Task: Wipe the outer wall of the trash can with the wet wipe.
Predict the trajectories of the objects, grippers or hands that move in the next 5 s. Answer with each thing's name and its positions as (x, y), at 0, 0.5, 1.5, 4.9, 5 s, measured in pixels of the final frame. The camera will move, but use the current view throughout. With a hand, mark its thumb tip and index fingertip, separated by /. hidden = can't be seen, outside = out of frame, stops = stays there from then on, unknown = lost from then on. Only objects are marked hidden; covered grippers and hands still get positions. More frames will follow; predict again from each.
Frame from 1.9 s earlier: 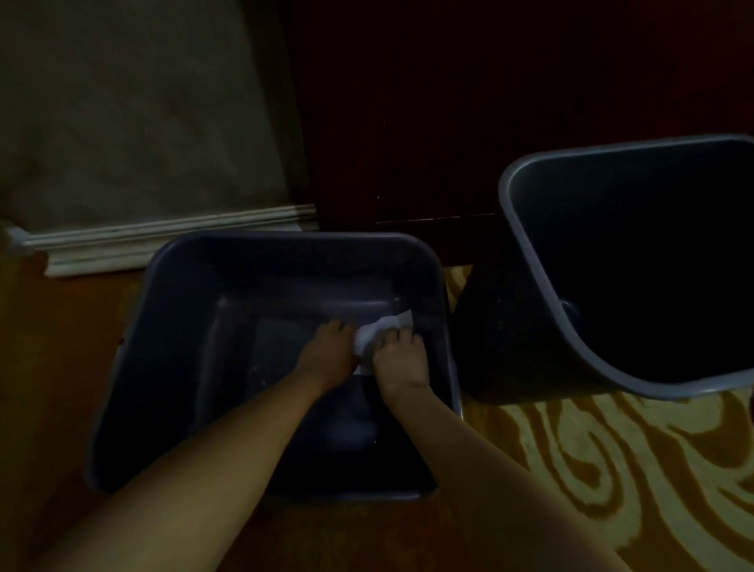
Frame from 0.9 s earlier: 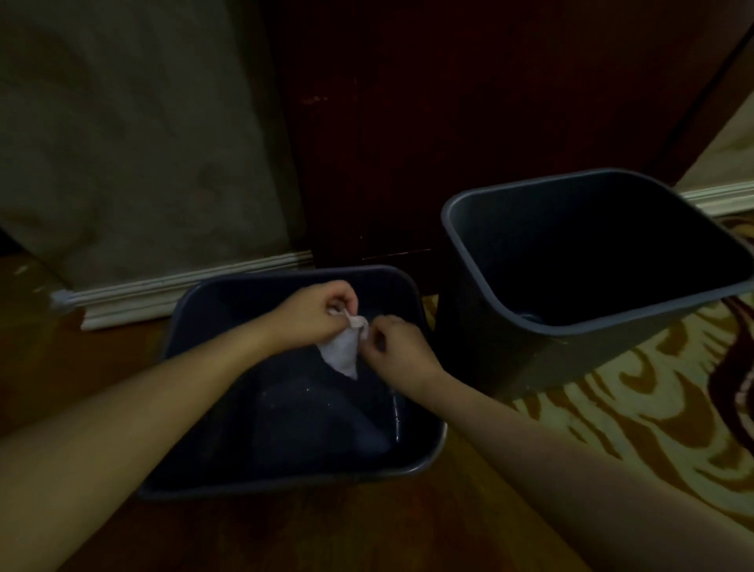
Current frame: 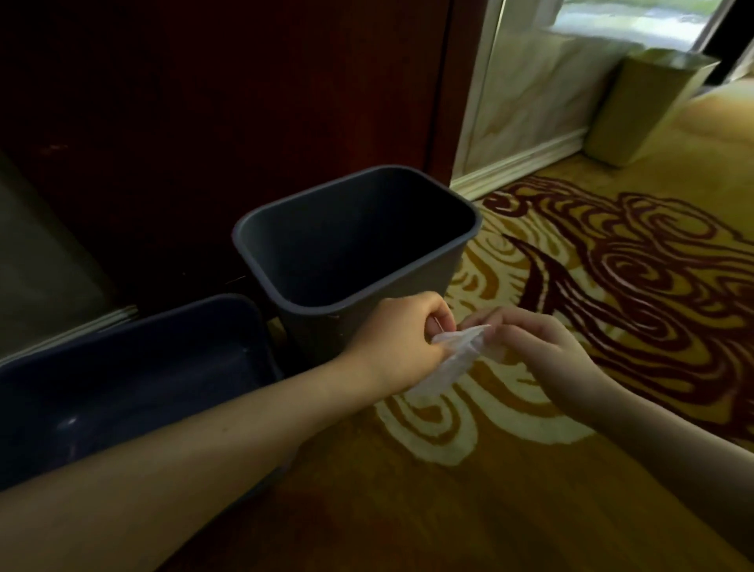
white wet wipe: (454, 356) (484, 339) (449, 202) hidden (516, 341)
gray plastic trash can: (353, 259) (365, 288) (413, 321) (395, 321) (394, 318)
left hand: (460, 340)/(461, 329) (431, 257)/(425, 258) (424, 207)/(432, 225) (376, 230)/(372, 235) (377, 229)/(386, 238)
right hand: (480, 333)/(469, 346) (504, 300)/(487, 304) (430, 217)/(454, 183) unknown

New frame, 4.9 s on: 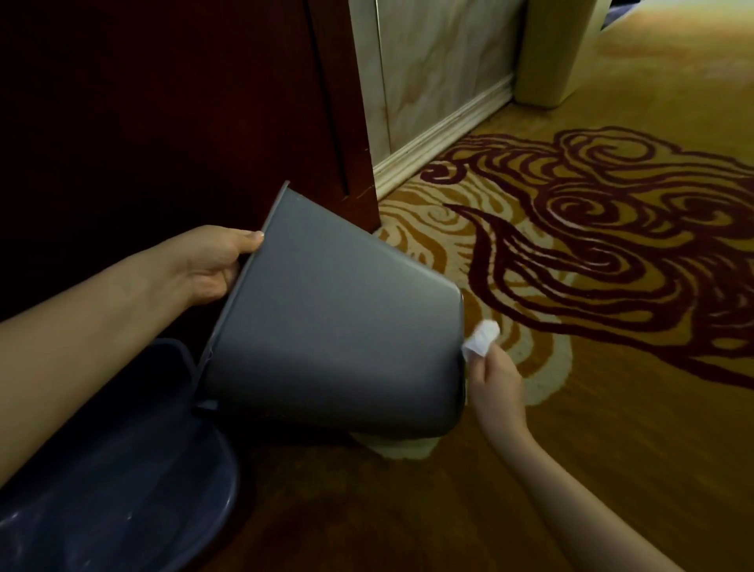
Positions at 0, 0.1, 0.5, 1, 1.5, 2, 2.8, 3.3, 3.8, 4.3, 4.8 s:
white wet wipe: hidden (449, 319) (352, 204) (369, 213) (414, 299) (422, 252) (323, 284) (187, 308) (272, 291) (229, 317) (203, 259)
gray plastic trash can: (336, 324) (332, 322) (343, 330) (336, 337) (331, 378) (342, 327) (326, 322) (330, 326) (320, 339) (322, 327) (323, 331)
left hand: (268, 240)/(273, 245) (265, 239)/(283, 246) (295, 233)/(317, 248) (286, 239)/(312, 242) (300, 166)/(321, 227) (333, 180)/(345, 170) (190, 236)/(241, 252) (175, 287)/(223, 283) (199, 299)/(233, 293) (195, 301)/(231, 293) (195, 303)/(227, 295)

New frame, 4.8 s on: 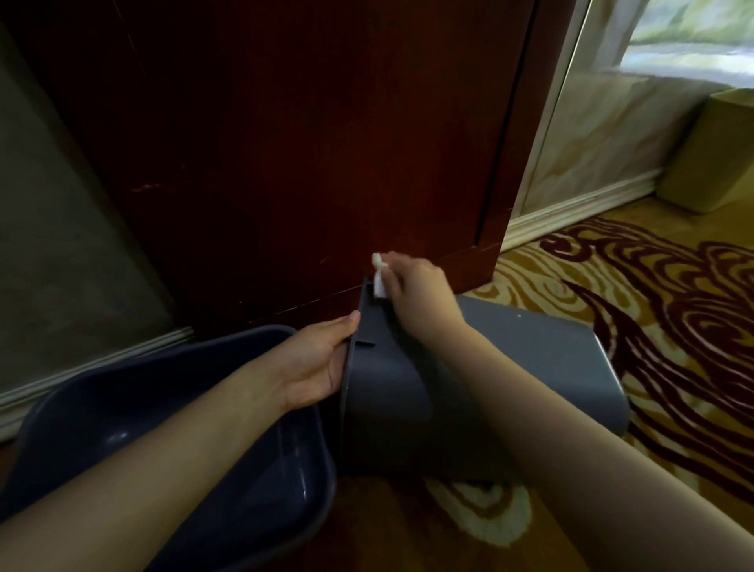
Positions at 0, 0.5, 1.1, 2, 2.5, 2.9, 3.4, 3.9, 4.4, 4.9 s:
white wet wipe: (378, 277) (377, 290) (530, 328) (546, 329) (438, 296) (379, 307) (385, 291) (445, 319) (385, 396) (411, 398)
gray plastic trash can: (471, 383) (470, 388) (467, 383) (479, 358) (489, 380) (485, 380) (488, 378) (490, 379) (491, 370) (493, 369)
left hand: (361, 315)/(388, 316) (361, 317)/(387, 319) (361, 283)/(383, 306) (374, 334)/(395, 285) (377, 369)/(398, 316) (374, 365)/(400, 316) (379, 358)/(404, 308) (388, 338)/(407, 302) (387, 312)/(406, 298) (392, 308)/(409, 296)
right hand: (384, 264)/(376, 258) (384, 286)/(384, 288) (535, 328)/(531, 317) (553, 351)/(555, 320) (449, 289)/(439, 276) (383, 296)/(381, 284) (397, 282)/(388, 285) (453, 317)/(445, 302) (391, 408)/(386, 382) (422, 397)/(418, 389)

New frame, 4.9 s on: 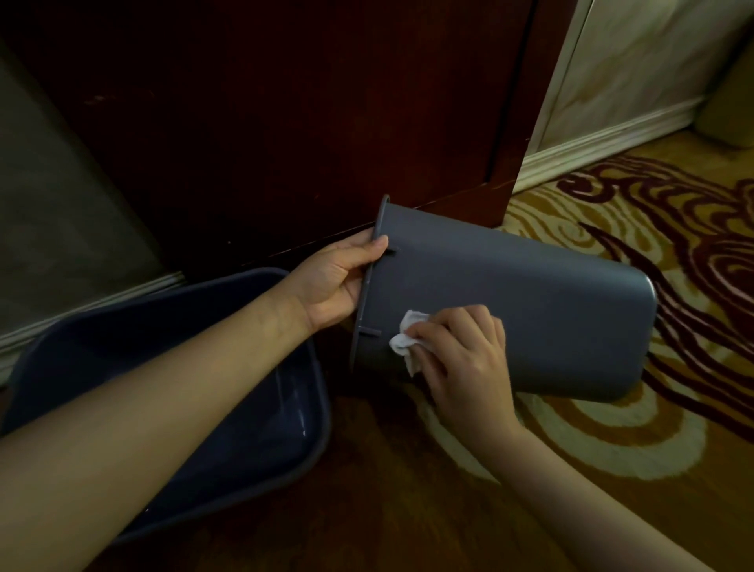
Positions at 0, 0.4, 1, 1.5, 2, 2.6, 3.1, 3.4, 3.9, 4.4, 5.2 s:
white wet wipe: (408, 337) (393, 285) (392, 241) (590, 273) (456, 324) (410, 260) (643, 310) (660, 306) (564, 304) (406, 259) (443, 348)
gray plastic trash can: (500, 307) (502, 310) (503, 319) (496, 309) (498, 305) (503, 318) (500, 323) (492, 350) (508, 321) (502, 354) (495, 349)
left hand: (387, 240)/(408, 227) (384, 249)/(407, 234) (382, 255)/(408, 238) (387, 241)/(409, 226) (386, 236)/(409, 226) (389, 252)/(413, 239) (382, 239)/(409, 240) (396, 239)/(410, 261) (406, 288)/(421, 283) (376, 325)/(412, 334) (365, 321)/(410, 340)
right hand: (419, 336)/(416, 328) (408, 283)/(412, 243) (400, 263)/(400, 233) (600, 288)/(603, 268) (463, 351)/(460, 319) (419, 280)/(420, 251) (664, 300)/(663, 291) (686, 294)/(684, 284) (581, 296)/(573, 284) (422, 248)/(414, 244) (449, 371)/(447, 370)

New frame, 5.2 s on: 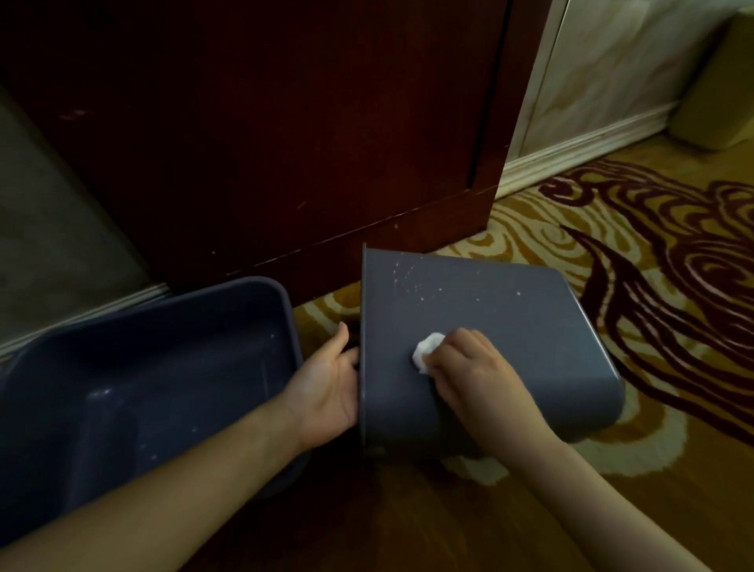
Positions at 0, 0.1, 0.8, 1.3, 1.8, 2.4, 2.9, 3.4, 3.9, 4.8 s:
white wet wipe: (426, 351) (453, 324) (496, 282) (381, 256) (552, 292) (556, 331) (472, 360) (531, 340) (376, 287) (369, 258)
gray plastic trash can: (477, 351) (478, 349) (472, 348) (469, 352) (465, 374) (459, 371) (463, 370) (448, 368) (468, 316) (476, 344)
left hand: (349, 327)/(395, 345) (357, 320)/(394, 335) (375, 286)/(388, 285) (378, 275)/(388, 277) (367, 306)/(378, 298) (363, 297)/(372, 293) (348, 307)/(361, 308) (357, 268)/(361, 267) (371, 220)/(384, 218) (337, 244)/(380, 259)
right hand: (432, 375)/(431, 373) (456, 336)/(456, 334) (505, 285)/(503, 285) (395, 253)/(387, 243) (563, 295)/(564, 289) (563, 331)/(561, 326) (478, 378)/(473, 364) (537, 356)/(535, 344) (382, 308)/(377, 295) (373, 286)/(370, 267)

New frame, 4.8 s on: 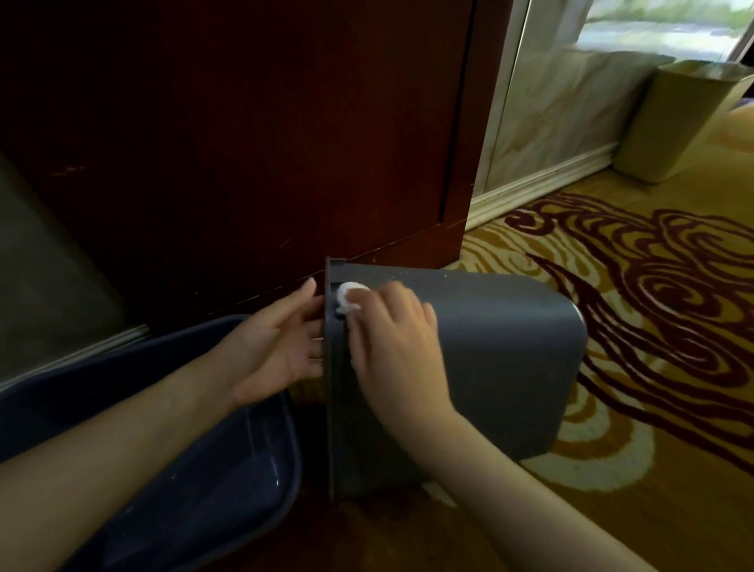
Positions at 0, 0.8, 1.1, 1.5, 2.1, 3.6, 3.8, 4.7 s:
white wet wipe: (349, 296) (564, 314) (457, 276) (487, 299) (435, 255) (599, 412) (588, 424) (381, 333)
gray plastic trash can: (450, 372) (446, 364) (442, 327) (459, 324) (474, 330) (464, 331) (443, 339) (490, 357)
left hand: (319, 284)/(359, 296) (351, 260)/(364, 269) (379, 244)/(394, 269) (379, 257)/(404, 280) (401, 254)/(428, 278) (419, 181)/(431, 231) (411, 193)/(411, 236) (436, 218)/(446, 244)
right hand: (353, 322)/(350, 304) (570, 317)/(570, 312) (457, 287)/(453, 276) (488, 302)/(485, 298) (442, 258)/(440, 245) (600, 403)/(599, 407) (589, 418)/(589, 426) (396, 361)/(376, 347)

